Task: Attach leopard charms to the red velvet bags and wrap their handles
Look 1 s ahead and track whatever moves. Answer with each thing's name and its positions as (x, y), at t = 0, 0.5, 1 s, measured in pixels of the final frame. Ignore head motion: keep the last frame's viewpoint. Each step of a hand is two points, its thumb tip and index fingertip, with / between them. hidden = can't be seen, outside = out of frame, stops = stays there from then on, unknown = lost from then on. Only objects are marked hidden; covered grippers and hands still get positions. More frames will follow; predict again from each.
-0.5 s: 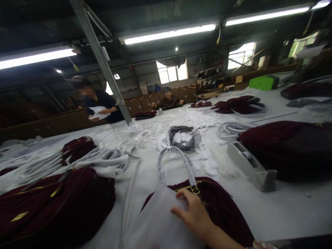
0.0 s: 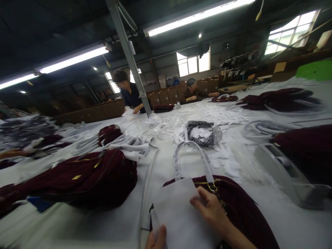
bunch of white foam wrapping sheets: (179, 214) (171, 198) (169, 165)
single white foam wrapping sheet: hidden (219, 185) (232, 195)
right hand: (193, 199)/(191, 201) (231, 175)/(229, 172) (242, 183)/(239, 182)

